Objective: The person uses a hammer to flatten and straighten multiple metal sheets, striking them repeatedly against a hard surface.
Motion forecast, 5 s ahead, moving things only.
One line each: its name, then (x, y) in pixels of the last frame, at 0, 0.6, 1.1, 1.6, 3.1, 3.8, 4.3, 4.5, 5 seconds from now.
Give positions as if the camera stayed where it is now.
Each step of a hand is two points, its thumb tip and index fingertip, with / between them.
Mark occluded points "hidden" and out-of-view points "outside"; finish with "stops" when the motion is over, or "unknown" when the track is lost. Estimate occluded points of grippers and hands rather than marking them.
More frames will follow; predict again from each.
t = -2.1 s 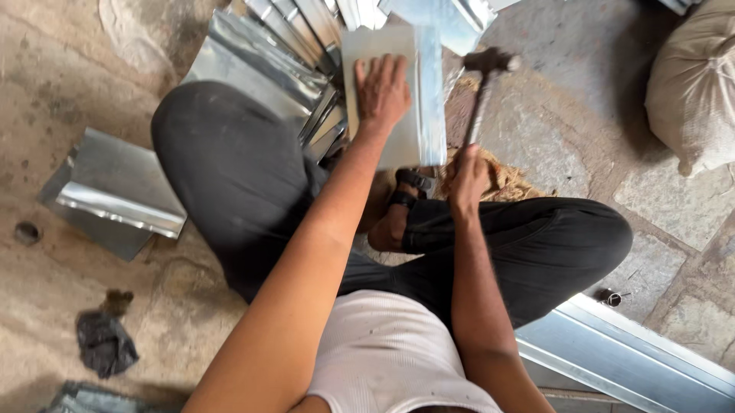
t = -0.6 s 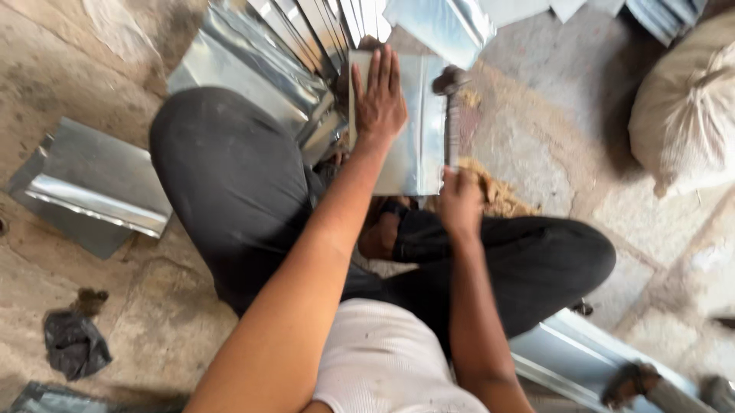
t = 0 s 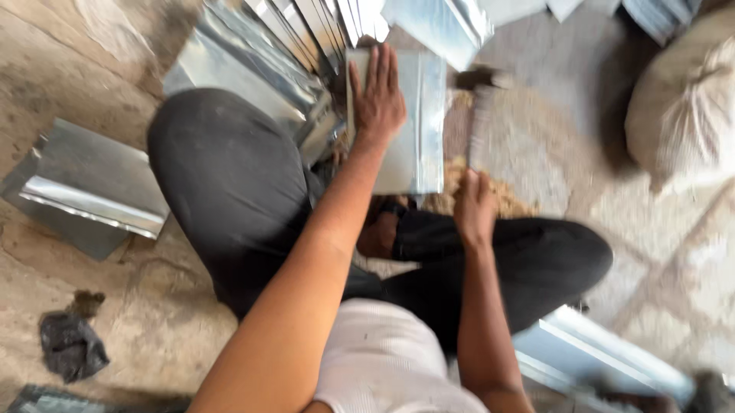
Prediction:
metal hammer: (479, 109) (486, 116) (449, 123) (478, 111) (450, 101) (541, 158) (457, 132) (460, 136) (454, 150)
metal sheet with black logo: (397, 122) (399, 113) (394, 96) (399, 107) (376, 82) (383, 56) (380, 59) (384, 59) (430, 93)
left hand: (398, 87)/(392, 47) (398, 73)/(395, 33) (390, 54)/(387, 17) (397, 75)/(395, 38) (374, 60)/(378, 26) (383, 61)/(386, 21) (381, 58)/(345, 18) (361, 41)/(333, 39) (388, 95)/(401, 85)
right hand: (475, 175)/(462, 184) (476, 174)/(461, 186) (448, 183)/(443, 190) (472, 182)/(458, 190) (445, 153)/(439, 159) (478, 194)/(458, 190) (444, 177)/(436, 192) (449, 177)/(437, 190) (464, 170)/(435, 179)

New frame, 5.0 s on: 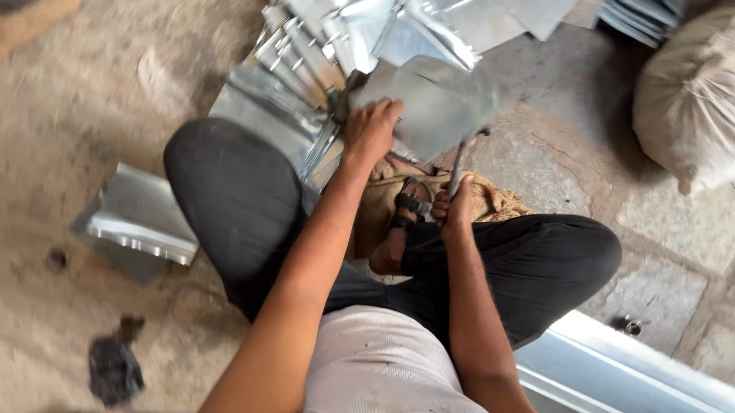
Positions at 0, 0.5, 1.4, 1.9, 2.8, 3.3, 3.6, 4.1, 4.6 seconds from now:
metal hammer: (461, 161) (471, 149) (480, 144) (533, 150) (509, 86) (456, 134) (454, 138) (464, 135) (467, 128)
metal sheet with black logo: (427, 106) (396, 105) (391, 110) (396, 109) (398, 111) (380, 113) (340, 89) outside outside
left hand: (390, 110)/(401, 101) (415, 116)/(408, 80) (368, 106)/(341, 74) (391, 88)/(387, 61) (392, 91)/(390, 64) (359, 82)/(339, 82) (299, 66)/(300, 70) (492, 32)/(495, 25) (326, 100)/(300, 108)
right hand: (472, 179)/(444, 190) (468, 176)/(446, 186) (454, 178)/(449, 184) (475, 185)/(467, 178) (476, 149)/(466, 150) (440, 170)/(436, 189) (429, 180)/(435, 194) (440, 174)/(445, 184) (438, 166)/(449, 173)

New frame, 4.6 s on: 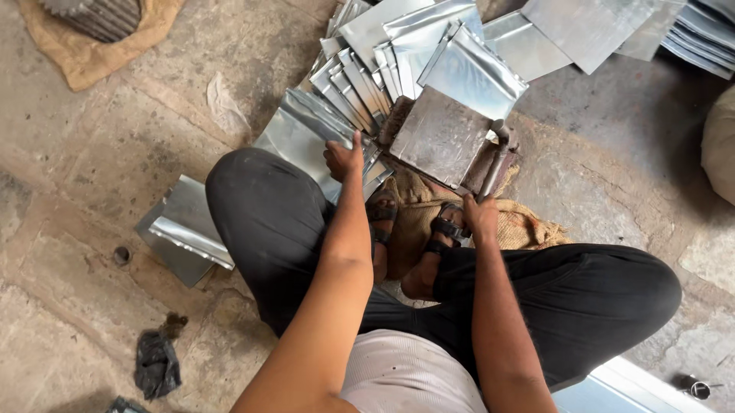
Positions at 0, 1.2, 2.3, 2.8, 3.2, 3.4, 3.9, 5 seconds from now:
metal hammer: (497, 155) (502, 150) (496, 146) (495, 122) (496, 138) (492, 142) (494, 142) (472, 137)
wide metal sheet with crimped edge: (304, 138) (304, 138) (166, 245) (151, 246) stops
bent shiny metal sheet: hidden hidden (307, 142) (305, 132) (300, 131) (254, 172) (189, 227) (189, 227)
left hand: (356, 136)/(333, 144) (244, 96)/(218, 83) (196, 255)/(181, 262) (311, 159)/(299, 169) (286, 156)/(281, 158) (243, 193)/(236, 194) (257, 206)/(250, 207) (347, 169)/(352, 126)
right hand: (468, 193)/(481, 200) (477, 192)/(488, 192) (474, 185)/(481, 190) (469, 182)/(482, 187) (470, 181)/(483, 186) (468, 182)/(482, 186) (471, 186)/(486, 187) (460, 178)/(468, 188)

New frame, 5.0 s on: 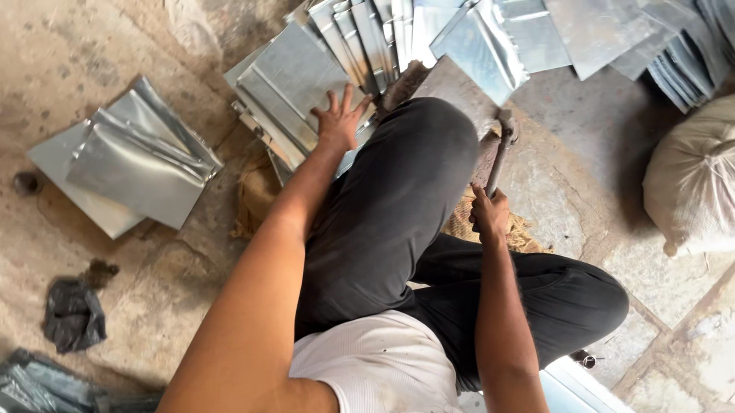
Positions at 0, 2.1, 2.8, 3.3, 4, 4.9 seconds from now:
metal hammer: (501, 147) (493, 144) (420, 140) (478, 144) (482, 146) (487, 132)
long ridged metal sheet: (296, 89) (296, 89) (296, 89) (296, 89) (290, 104) outside
right hand: (477, 185)/(481, 197) (462, 182)/(479, 170) (457, 184)/(486, 167) (454, 184)/(485, 164) (458, 185)/(487, 167) (472, 164)/(467, 169)

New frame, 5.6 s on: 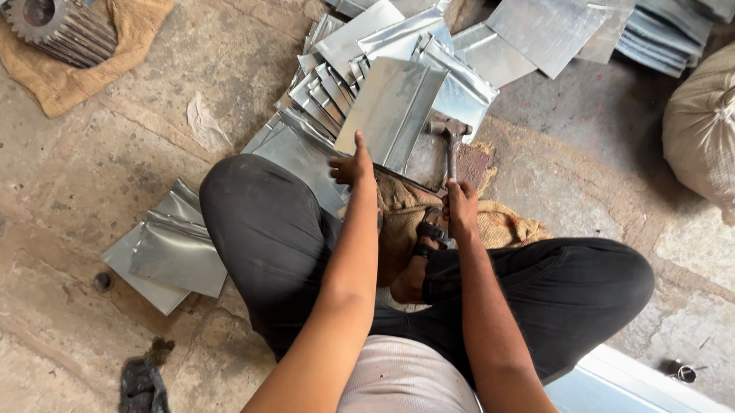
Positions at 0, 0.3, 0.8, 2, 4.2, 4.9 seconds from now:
metal hammer: (451, 147) (449, 152) (434, 171) (431, 173) (648, 178) (661, 168)
long ridged metal sheet: (390, 112) (393, 107) (408, 97) (417, 102) (412, 115) (409, 118)
left hand: (363, 137)/(331, 159) (360, 124)/(332, 126) (368, 108)/(349, 114) (374, 105)/(357, 114) (368, 117)/(355, 123) (364, 119)/(352, 126)
right hand: (452, 184)/(447, 190) (447, 185)/(438, 193) (432, 213)/(436, 209) (441, 214)/(438, 231) (583, 207)/(560, 182) (627, 189)/(591, 168)

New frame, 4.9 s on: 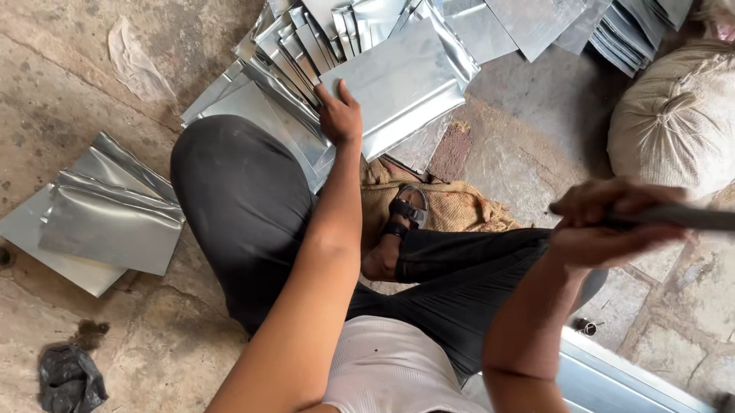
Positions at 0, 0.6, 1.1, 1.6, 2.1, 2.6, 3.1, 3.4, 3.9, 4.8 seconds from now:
metal hammer: (683, 218) (599, 191) (481, 131) (557, 169) (694, 237) (694, 140) (517, 114) (573, 141) (669, 197) (465, 127)
long ridged metal sheet: (390, 87) (389, 95) (385, 101) (382, 96) (378, 107) (378, 98) (382, 101) (378, 99) (378, 98) (386, 94)
left hand: (341, 82)/(325, 88) (337, 89)/(322, 95) (330, 84)/(309, 85) (327, 91)/(309, 93) (325, 93)/(308, 98) (322, 96)/(304, 100) (328, 92)/(306, 98) (351, 91)/(303, 96) (351, 90)/(305, 95) (349, 87)/(308, 83)
right hand: (647, 231)/(609, 200) (579, 212)/(544, 203) (464, 178)/(455, 196) (491, 182)/(503, 193) (633, 238)/(606, 205) (600, 196)/(561, 181) (493, 169)/(479, 180) (518, 179)/(496, 180) (563, 200)/(529, 192) (473, 179)/(457, 195)

